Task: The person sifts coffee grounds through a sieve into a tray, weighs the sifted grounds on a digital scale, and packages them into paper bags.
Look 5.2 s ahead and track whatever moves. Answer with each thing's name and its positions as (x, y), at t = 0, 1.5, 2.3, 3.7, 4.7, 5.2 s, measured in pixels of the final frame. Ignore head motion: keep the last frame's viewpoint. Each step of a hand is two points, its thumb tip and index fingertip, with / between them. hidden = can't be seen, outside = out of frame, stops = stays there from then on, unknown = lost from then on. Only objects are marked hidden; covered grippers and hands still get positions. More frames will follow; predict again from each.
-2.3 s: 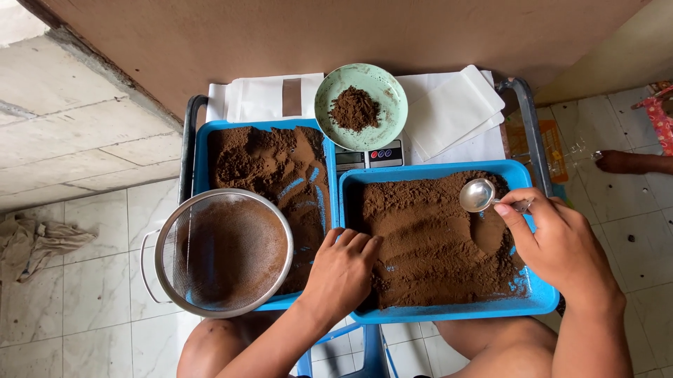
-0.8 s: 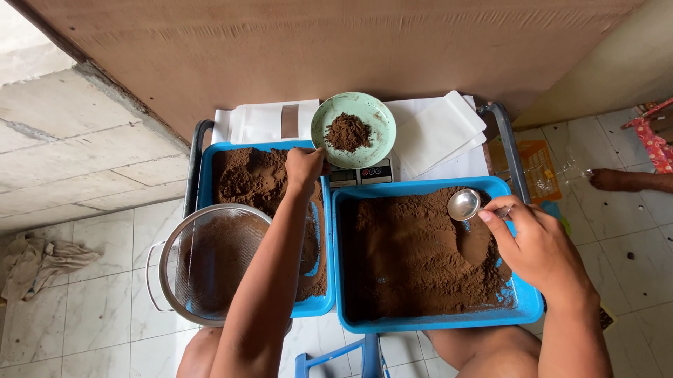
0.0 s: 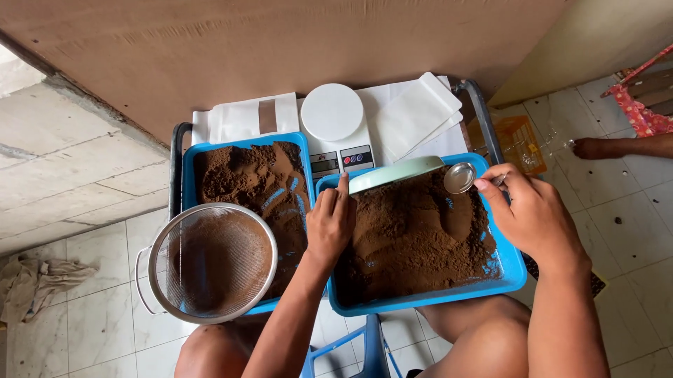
light green plate: (395, 174) (409, 210) (330, 100) (336, 113) stops
metal spoon: (478, 182) (454, 180) (506, 146) (411, 175) (445, 166) (448, 167)
left hand: (347, 193)/(345, 176) (363, 207)/(371, 190) (303, 134)/(308, 137) (324, 209)/(318, 197) (381, 178)/(366, 147) (381, 185)/(358, 162)
right hand: (483, 184)/(488, 180) (482, 183)/(463, 189) (536, 158)/(522, 153) (430, 181)/(418, 177) (469, 173)/(458, 166) (472, 173)/(461, 166)

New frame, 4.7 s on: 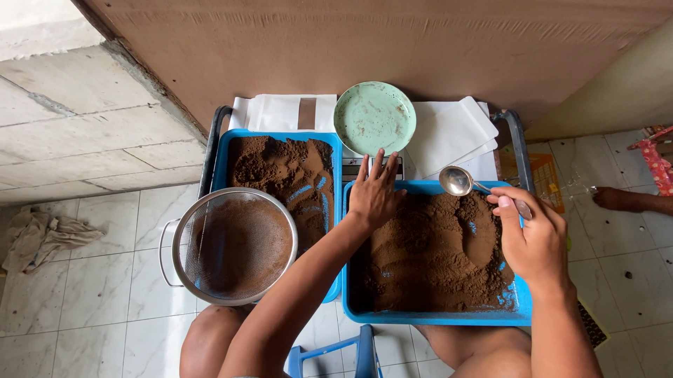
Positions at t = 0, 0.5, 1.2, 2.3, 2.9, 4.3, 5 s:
metal spoon: (482, 189) (485, 190) (484, 192) (427, 139) hidden (425, 130) (423, 122)
left hand: (408, 191)/(398, 158) (407, 198)/(387, 172) (428, 188)/(401, 171) (359, 185)/(344, 165) (350, 193)/(348, 179) (364, 170)/(352, 153) (356, 164)/(348, 143)
right hand: (506, 200)/(495, 192) (511, 200)/(499, 192) (509, 199)/(497, 192) (419, 153)/(426, 161) (401, 172)/(413, 175) (422, 147)/(425, 151) (422, 140)/(418, 144)

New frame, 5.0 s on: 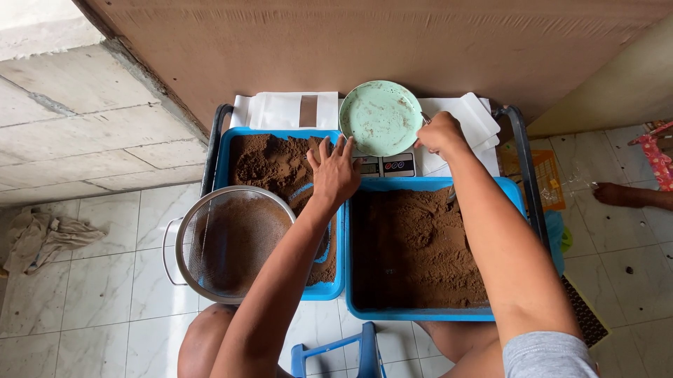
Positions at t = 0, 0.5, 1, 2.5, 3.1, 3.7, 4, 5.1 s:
metal spoon: (426, 119) (474, 177) (475, 186) (486, 230) (507, 236) (510, 235) (508, 215) (433, 220)
left hand: (359, 162)/(351, 140) (340, 201)/(331, 176) (364, 268)/(366, 235) (365, 187)/(366, 176) (365, 153)/(375, 150) (338, 172)/(340, 150) (333, 232)/(336, 209) (360, 240)/(362, 208)
right hand: (425, 137)/(422, 141) (463, 148)/(453, 141) (426, 179)/(412, 174) (507, 192)/(492, 204) (541, 215)/(514, 216) (544, 217)/(519, 219) (524, 223)/(516, 223) (450, 215)/(436, 219)

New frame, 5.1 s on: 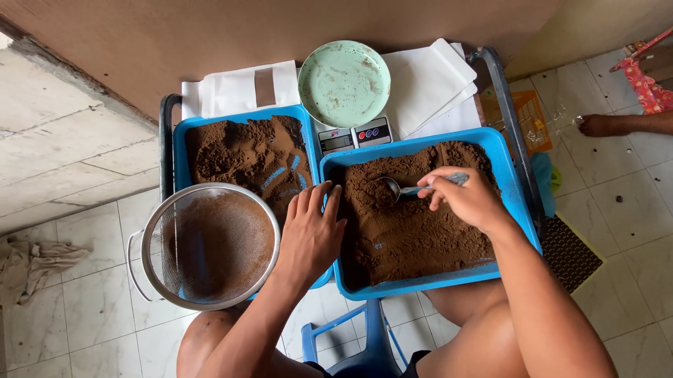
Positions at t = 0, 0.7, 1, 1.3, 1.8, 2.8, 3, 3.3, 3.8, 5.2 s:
metal spoon: (415, 189) (404, 121) (379, 78) (363, 79) (363, 75) (507, 168) (481, 155) (433, 164) (392, 180) (413, 155)
left hand: (342, 223)/(338, 189) (329, 199)/(315, 165) (331, 196)/(314, 164) (330, 197)/(312, 164) (338, 199)/(319, 167) (354, 219)/(345, 189) (353, 218)/(343, 188) (353, 217)/(342, 186) (348, 216)/(337, 186) (336, 213)/(325, 184)
right hand: (432, 180)/(419, 186) (431, 101)/(416, 113) (394, 69)/(384, 77) (373, 77)/(369, 78) (374, 99)/(368, 97) (524, 152)/(521, 167) (483, 153)/(480, 163) (434, 165)/(432, 175) (397, 186)/(396, 193) (432, 149)/(417, 155)

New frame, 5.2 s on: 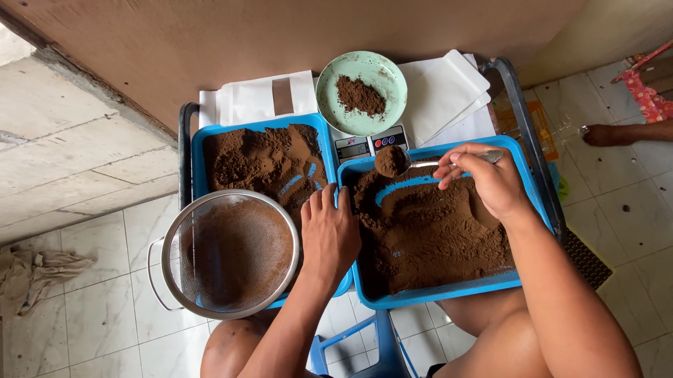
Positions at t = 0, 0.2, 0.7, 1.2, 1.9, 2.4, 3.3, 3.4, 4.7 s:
metal spoon: (433, 163) (427, 138) (406, 89) (389, 88) (386, 90) (483, 135) (529, 211) (527, 210) (458, 208)
left hand: (354, 221)/(343, 192) (355, 218)/(344, 190) (363, 216)/(348, 187) (365, 216)/(349, 187) (365, 217)/(349, 188) (352, 226)/(328, 196) (366, 232)/(347, 199) (365, 233)/(347, 201) (361, 235)/(345, 204)
right hand: (453, 156)/(437, 163) (448, 129)/(433, 136) (421, 89)/(408, 92) (396, 94)/(388, 93) (395, 117)/(389, 115) (517, 133)/(496, 141) (536, 175)/(544, 197) (536, 174)/(544, 196) (463, 175)/(464, 201)

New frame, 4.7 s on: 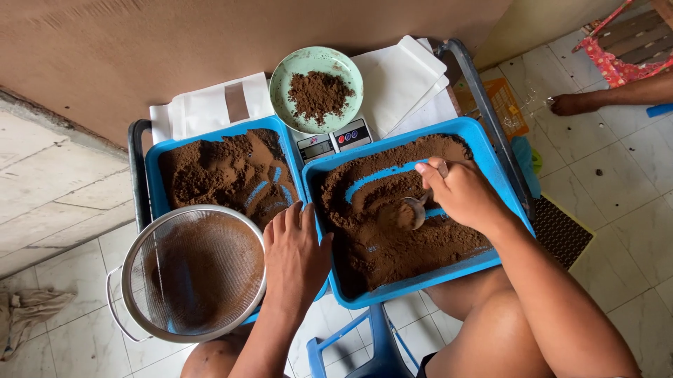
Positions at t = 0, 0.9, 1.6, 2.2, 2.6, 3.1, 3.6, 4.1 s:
metal spoon: (424, 197) (424, 151) (343, 87) (335, 84) (334, 84) (342, 81) (424, 131) (462, 182)
left hand: (330, 237)/(310, 207) (329, 234)/(306, 202) (334, 226)/(315, 199) (336, 226)/(313, 199) (336, 227)/(313, 201) (336, 228)/(312, 201) (320, 220)/(310, 209) (324, 208)/(322, 204)
right hand: (424, 163)/(428, 189) (446, 117)/(432, 146) (354, 81)/(356, 89) (340, 86)/(346, 91) (336, 91)/(343, 95) (352, 82)/(353, 88) (448, 115)/(440, 128) (487, 168)/(484, 169)

